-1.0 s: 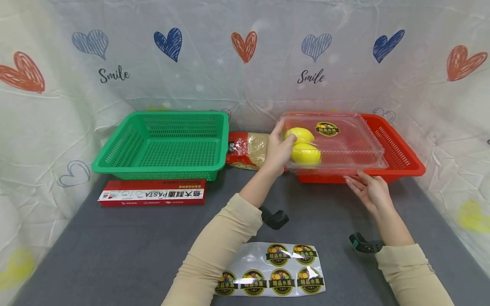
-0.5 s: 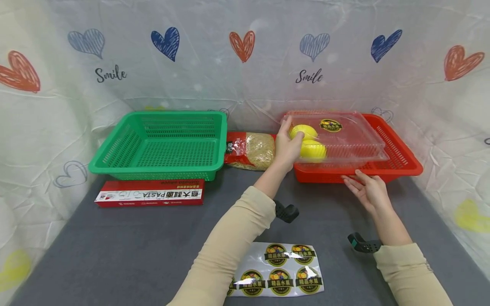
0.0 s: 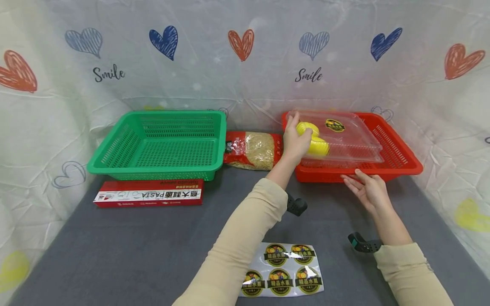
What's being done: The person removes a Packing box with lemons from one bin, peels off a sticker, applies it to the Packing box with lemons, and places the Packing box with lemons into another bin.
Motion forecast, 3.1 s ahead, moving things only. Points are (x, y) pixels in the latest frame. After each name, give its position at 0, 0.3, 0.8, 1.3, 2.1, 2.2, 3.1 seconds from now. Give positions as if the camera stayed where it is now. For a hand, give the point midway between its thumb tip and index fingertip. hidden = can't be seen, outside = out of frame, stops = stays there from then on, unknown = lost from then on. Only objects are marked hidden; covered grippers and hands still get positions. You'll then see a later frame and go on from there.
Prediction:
clear plastic box with lemons: (337, 138) (338, 140) (335, 144) (334, 146) stops
left hand: (303, 119) (309, 120) (307, 128) (307, 132) (311, 143) (312, 145) (311, 153)

